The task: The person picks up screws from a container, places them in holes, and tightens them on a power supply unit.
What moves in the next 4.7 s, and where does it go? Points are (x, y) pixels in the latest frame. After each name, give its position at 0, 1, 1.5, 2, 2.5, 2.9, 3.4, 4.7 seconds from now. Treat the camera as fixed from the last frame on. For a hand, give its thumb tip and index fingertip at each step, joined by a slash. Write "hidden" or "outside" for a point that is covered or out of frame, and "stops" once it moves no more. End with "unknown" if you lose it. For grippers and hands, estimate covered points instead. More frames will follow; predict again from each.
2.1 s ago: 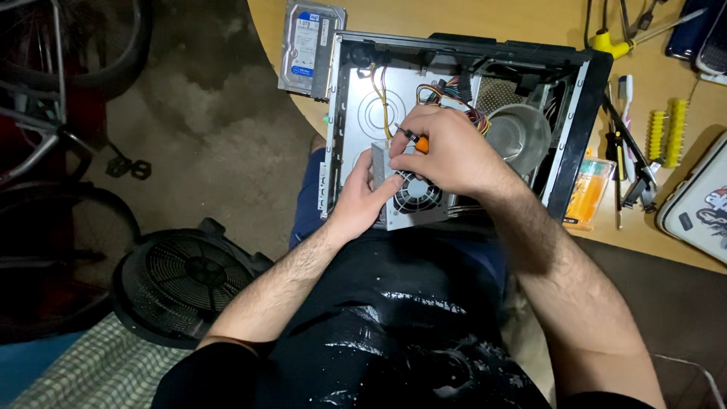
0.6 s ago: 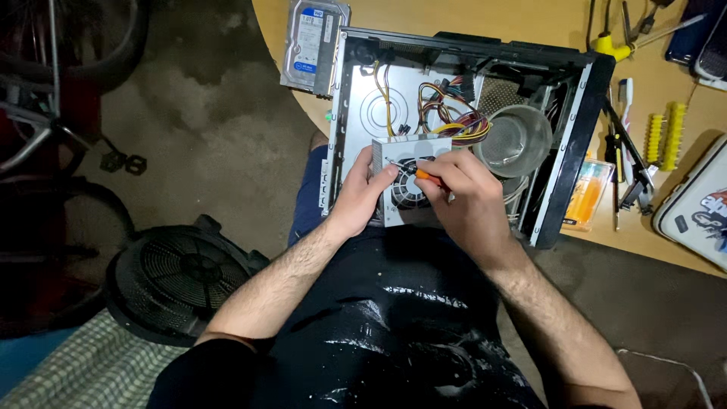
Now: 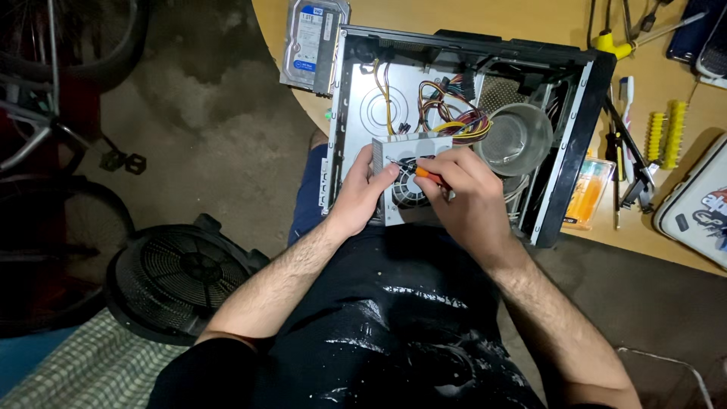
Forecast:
orange-handled screwdriver: (428, 175) (434, 176) (434, 177) (435, 176) (428, 172) (430, 172) (431, 172) (434, 159)
left hand: (405, 158)/(376, 139) (404, 163)/(378, 138) (395, 168)/(376, 143) (395, 167)/(368, 147) (409, 164)/(384, 137) (412, 162)/(380, 139) (410, 163)/(380, 139) (395, 156)/(382, 115)
right hand: (420, 174)/(419, 160) (424, 175)/(423, 161) (425, 180)/(424, 163) (424, 177)/(423, 160) (418, 170)/(412, 159) (421, 170)/(415, 161) (422, 172)/(415, 160) (432, 161)/(428, 147)

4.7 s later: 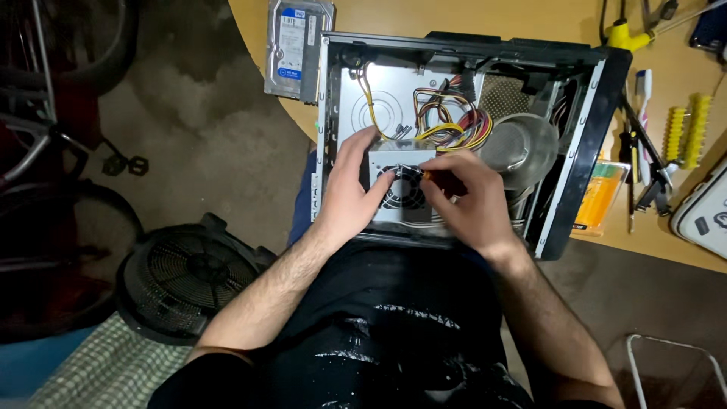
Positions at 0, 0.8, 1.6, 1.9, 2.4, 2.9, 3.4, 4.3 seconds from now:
orange-handled screwdriver: (429, 176) (421, 193) (424, 200) (416, 211) (469, 226) (466, 234) (462, 235) (454, 235)
left hand: (388, 171)/(373, 128) (383, 179)/(385, 176) (387, 191)/(389, 188) (384, 204)/(391, 197) (404, 209)/(407, 205) (415, 222)/(423, 216) (415, 222)/(421, 215) (415, 222)/(421, 209)
right hand: (427, 178)/(422, 163) (415, 194)/(411, 181) (408, 206)/(408, 184) (403, 214)/(403, 200) (452, 226)/(489, 214) (459, 233)/(484, 220) (453, 232)/(476, 221) (443, 236)/(456, 224)

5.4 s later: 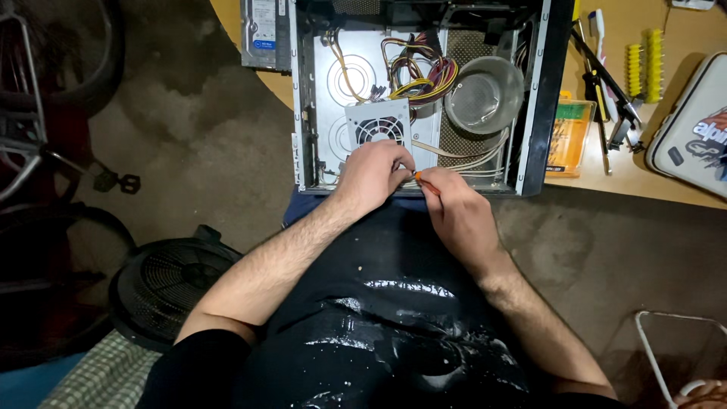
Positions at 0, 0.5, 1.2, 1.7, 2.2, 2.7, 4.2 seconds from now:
orange-handled screwdriver: (426, 183) (415, 177) (414, 178) (415, 179) (414, 178) (410, 175) (420, 192)
left hand: (407, 173)/(409, 171) (410, 170)/(412, 169) (410, 171)/(412, 168) (408, 170)/(411, 169) (408, 172)/(412, 168) (406, 169)/(413, 165) (420, 187)/(419, 177)
right hand: (424, 187)/(420, 175) (413, 194)/(412, 185) (417, 187)/(420, 170) (409, 191)/(430, 192) (408, 189)/(434, 191) (402, 190)/(425, 191) (402, 197)/(424, 193)

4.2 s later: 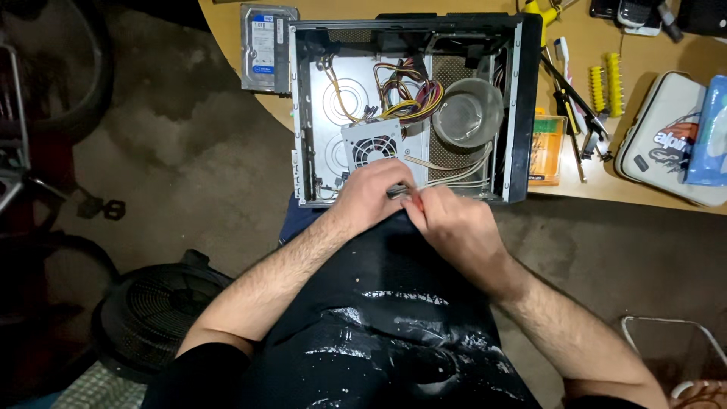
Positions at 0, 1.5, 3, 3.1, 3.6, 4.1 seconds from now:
orange-handled screwdriver: (417, 200) (418, 195) (410, 190) stops
left hand: (415, 197)/(414, 188) (412, 194)/(406, 186) (410, 188)/(404, 180) (407, 192)/(407, 173) (404, 190)/(403, 173) (396, 183)/(403, 164)
right hand: (400, 206)/(420, 202) (401, 201)/(424, 171) (411, 203)/(412, 196) (413, 204)/(419, 194) (408, 200)/(412, 191) (414, 203)/(403, 194)

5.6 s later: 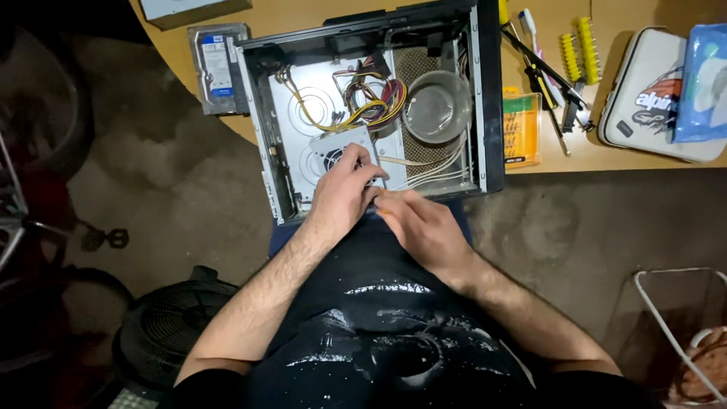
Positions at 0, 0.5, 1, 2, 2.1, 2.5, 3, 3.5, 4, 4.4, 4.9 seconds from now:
orange-handled screwdriver: (379, 195) (387, 201) (404, 197) (458, 117) (458, 117) (459, 117) (467, 116) (442, 148) (419, 166) (418, 169) (399, 180)
left hand: (381, 181)/(380, 174) (382, 186)/(378, 187) (381, 184)/(378, 184) (385, 177)/(382, 171) (385, 177)/(383, 172) (386, 177)/(382, 171) (389, 177)/(384, 169) (382, 179)/(376, 159) (364, 185)/(364, 172) (364, 184)/(368, 178) (364, 187)/(366, 177)
right hand: (382, 208)/(382, 200) (379, 212)/(379, 203) (395, 205)/(400, 186) (457, 117)/(462, 115) (457, 114)/(463, 117) (457, 115)/(461, 112) (461, 116)/(472, 106) (467, 146)/(480, 129) (441, 165)/(455, 148) (440, 167)/(455, 150) (402, 189)/(414, 172)

